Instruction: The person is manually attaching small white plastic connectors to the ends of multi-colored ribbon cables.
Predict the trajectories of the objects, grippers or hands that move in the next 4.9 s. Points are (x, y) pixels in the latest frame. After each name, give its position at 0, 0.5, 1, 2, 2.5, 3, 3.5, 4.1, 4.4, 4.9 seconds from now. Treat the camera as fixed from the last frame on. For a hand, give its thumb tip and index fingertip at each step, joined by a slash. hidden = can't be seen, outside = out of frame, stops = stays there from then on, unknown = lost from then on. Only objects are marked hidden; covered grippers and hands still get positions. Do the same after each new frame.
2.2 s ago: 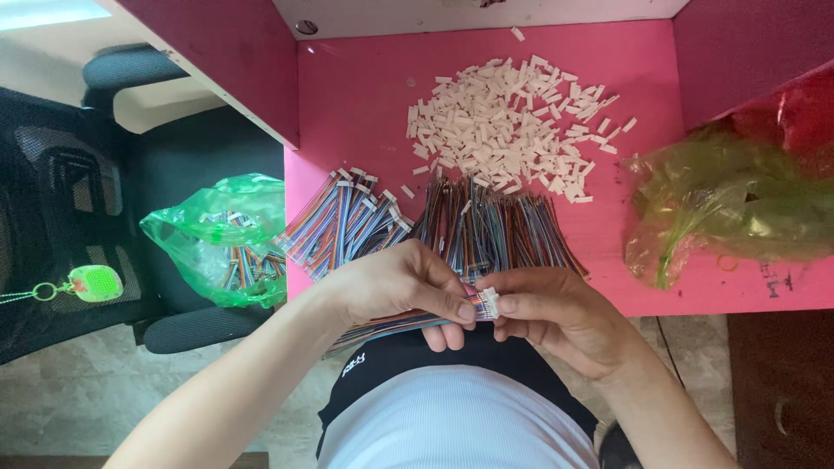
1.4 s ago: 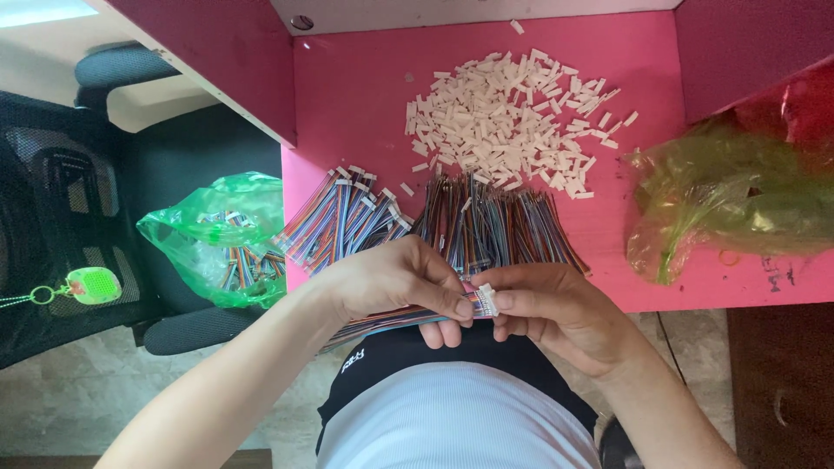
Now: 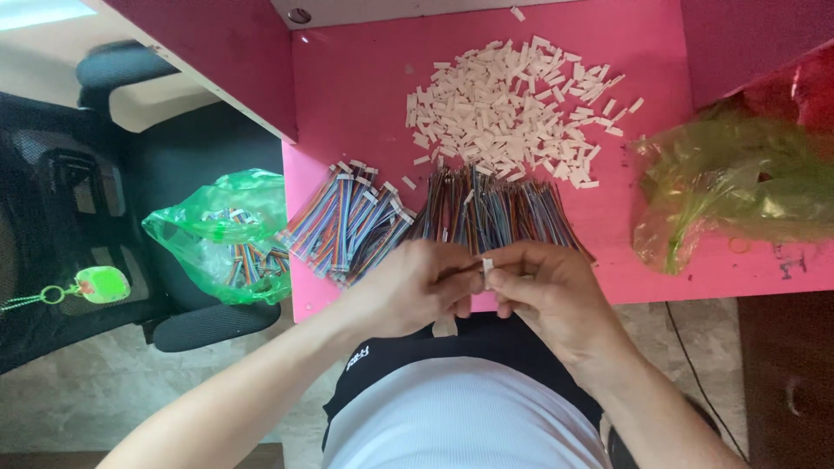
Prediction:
multi-colored ribbon cable: (440, 275) (433, 270) (372, 237) hidden hidden hidden hidden hidden hidden hidden
multi-colored ribbon cable: hidden hidden (561, 233) (485, 239) (464, 225) (445, 290) (445, 307) (445, 310) (445, 311) (426, 312)
left hand: (479, 280)/(467, 293) (458, 277)/(456, 277) (401, 209)/(387, 185) (480, 250)/(507, 245) (476, 240)/(492, 240) (468, 231)/(480, 236) (489, 266)/(492, 278) (486, 265)/(494, 272) (486, 264)/(498, 275) (470, 283)/(481, 288)
right hand: (490, 278)/(482, 267) (486, 269)/(477, 259) (539, 278)/(576, 277) (513, 269)/(495, 286) (479, 289)/(464, 302) (520, 260)/(493, 260) (512, 234)/(509, 255) (514, 231)/(498, 263) (505, 238)/(485, 243) (503, 279)/(489, 240)

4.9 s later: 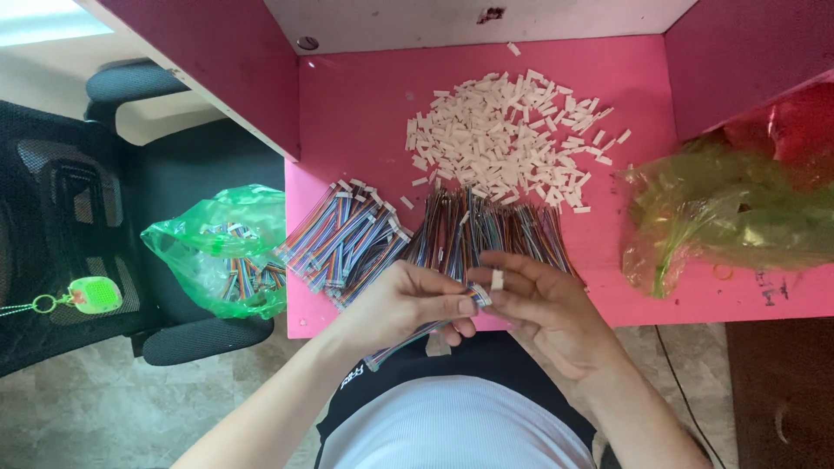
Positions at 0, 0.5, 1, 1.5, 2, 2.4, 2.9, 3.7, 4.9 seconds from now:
multi-colored ribbon cable: (422, 328) (416, 329) (414, 328) (412, 324) (410, 320) (411, 321) (420, 303) (441, 280) (359, 240)
small white plastic connector: (496, 279) (493, 305) (494, 303) (492, 303) (492, 301) (486, 297) (482, 292) (474, 276) hidden
left hand: (466, 300)/(476, 306) (470, 315)/(473, 327) (473, 315)/(473, 326) (475, 313)/(471, 327) (475, 312)/(468, 322) (471, 311)/(462, 322) (464, 305)/(463, 320) (459, 291)/(446, 296) (371, 254)/(362, 239)
right hand: (497, 297)/(484, 259) (510, 304)/(488, 294) (511, 302)/(490, 291) (510, 302)/(489, 290) (511, 301)/(493, 290) (501, 299)/(488, 290) (487, 299)/(481, 288) (484, 280)/(475, 272) (514, 118)/(517, 97)

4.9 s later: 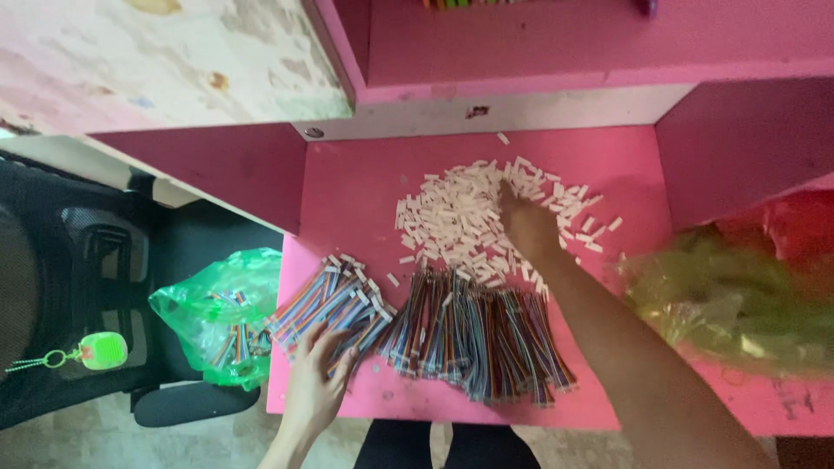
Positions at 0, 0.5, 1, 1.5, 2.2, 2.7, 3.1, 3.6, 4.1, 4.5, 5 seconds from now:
multi-colored ribbon cable: hidden hidden (552, 327) (478, 346) (439, 351) (419, 444) (410, 453) (408, 461) (400, 464) (400, 444) (392, 455)
handful of white plastic connectors: (511, 198) (587, 278) (562, 339) (527, 420) (497, 453) (520, 420) (516, 440) (512, 438) (509, 452) (512, 414) (510, 420)
left hand: (353, 351)/(346, 334) (406, 347)/(405, 336) (437, 364)/(438, 354) (473, 359)/(482, 354) (425, 305)/(450, 303) (461, 405)/(471, 408) (453, 409)/(465, 408) (450, 416)/(462, 415) (453, 420)/(462, 423) (449, 398)/(460, 403) (441, 420)/(453, 427)
right hand: (503, 208)/(507, 187) (580, 249)/(574, 239) (559, 354)/(564, 357) (503, 364)/(491, 384) (453, 423)/(455, 439) (485, 360)/(481, 382) (482, 372)/(487, 411) (477, 371)/(472, 402) (476, 383)/(452, 392) (512, 357)/(466, 355) (489, 366)/(468, 358)

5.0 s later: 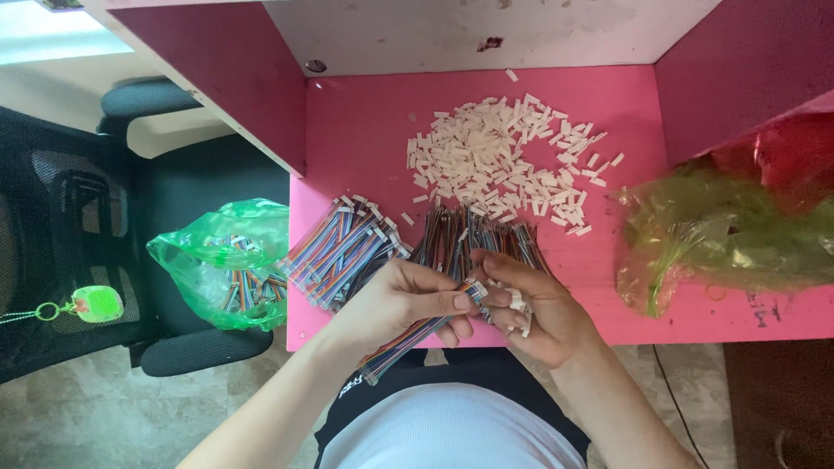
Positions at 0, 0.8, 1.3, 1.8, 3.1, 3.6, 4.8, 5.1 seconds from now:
multi-colored ribbon cable: (417, 332) (409, 326) (401, 325) (399, 323) (396, 313) (429, 282) hidden hidden
handful of white plastic connectors: (520, 309) (507, 311) (524, 321) (528, 320) (505, 308) (498, 318) (540, 319) (533, 308)
left hand: (463, 299)/(472, 309) (459, 293)/(470, 301) (454, 309)/(457, 323) (458, 308)/(458, 321) (452, 295)/(445, 310) (444, 291)/(435, 299) (509, 293)/(514, 278) (493, 284)/(495, 268)
right hand: (501, 264)/(480, 259) (485, 275)/(454, 267) (493, 294)/(470, 289) (493, 292)/(472, 285) (466, 295)/(464, 287) (470, 283)/(464, 278) (522, 272)/(514, 301) (516, 268)/(509, 296)

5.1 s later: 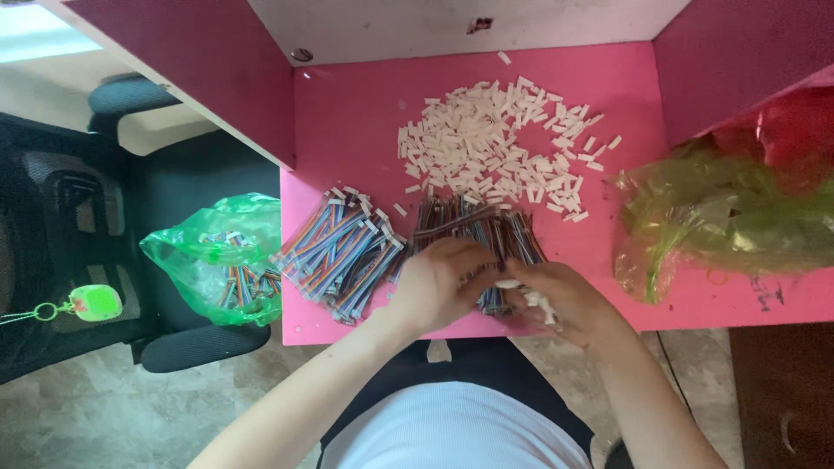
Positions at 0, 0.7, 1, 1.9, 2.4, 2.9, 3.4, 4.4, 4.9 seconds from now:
multi-colored ribbon cable: (456, 223) (443, 225) (490, 233) (427, 313) (432, 333) (425, 320) (423, 327) (393, 319) (393, 318)
small white plastic connector: hidden hidden hidden hidden hidden hidden (480, 277) (475, 290) (475, 293)
handful of white plastic connectors: (534, 302) (522, 301) (469, 302) (527, 315) (525, 303) (522, 305) (527, 311) (535, 314) (537, 322)
left hand: (491, 279)/(493, 263) (417, 234)/(413, 221) (434, 252)/(442, 252) (452, 255)/(465, 255) (473, 285)/(484, 290) (469, 273)/(481, 283) (466, 294)/(478, 303) (454, 303)/(456, 314) (456, 303)/(455, 316)
right hand: (516, 262)/(509, 290) (501, 276)/(488, 273) (451, 270)/(444, 281) (495, 277)/(504, 306) (488, 261)/(474, 264) (493, 255)/(485, 274) (495, 271)/(476, 262) (493, 290)/(472, 280) (492, 294)/(472, 280)

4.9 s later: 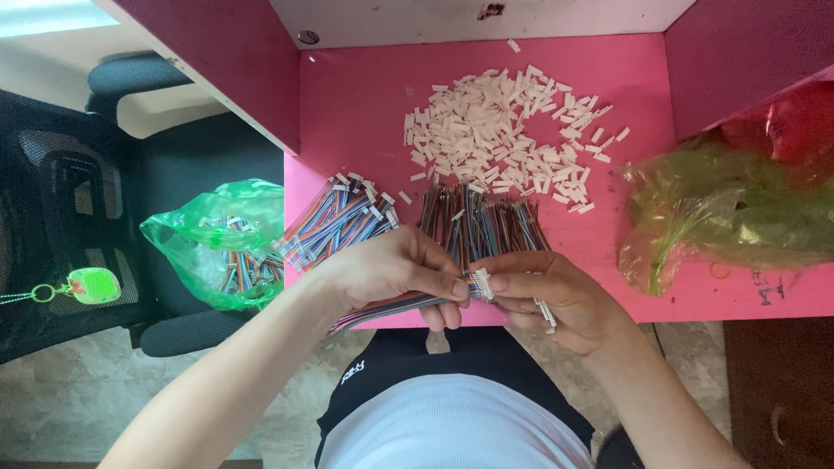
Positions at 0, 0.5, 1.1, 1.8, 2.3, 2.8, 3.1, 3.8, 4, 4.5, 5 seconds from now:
multi-colored ribbon cable: (401, 305) (399, 304) (403, 305) (433, 276) (373, 272) hidden hidden hidden hidden hidden hidden
multi-colored ribbon cable: hidden hidden hidden hidden hidden hidden (534, 252) (491, 220) (485, 211) (451, 289) (450, 305)
small white plastic connector: (482, 283) (483, 281) (481, 276) (473, 271) (399, 238) hidden hidden hidden hidden hidden hidden
handful of white plastic connectors: (545, 313) (549, 316) (533, 314) (520, 314) (560, 279) (583, 286) (559, 310) (531, 306) (537, 304) (550, 299) (538, 286)
left hand: (465, 292)/(463, 305) (463, 293)/(462, 303) (461, 292)/(459, 305) (456, 282)/(443, 287) (390, 221)/(391, 224) (500, 296)/(496, 288) (500, 301)/(502, 286) (488, 271)/(488, 254) (486, 260)/(498, 259) (485, 233)/(497, 237) (485, 258)/(497, 267)
right hand: (500, 284)/(479, 270) (499, 282)/(481, 269) (485, 283)/(479, 271) (481, 274)/(475, 265) (541, 232)/(532, 233) (570, 237)/(554, 249) (534, 274)/(529, 285) (497, 271)/(510, 293) (486, 279)/(481, 290) (506, 254)/(524, 294) (500, 240)/(491, 240)

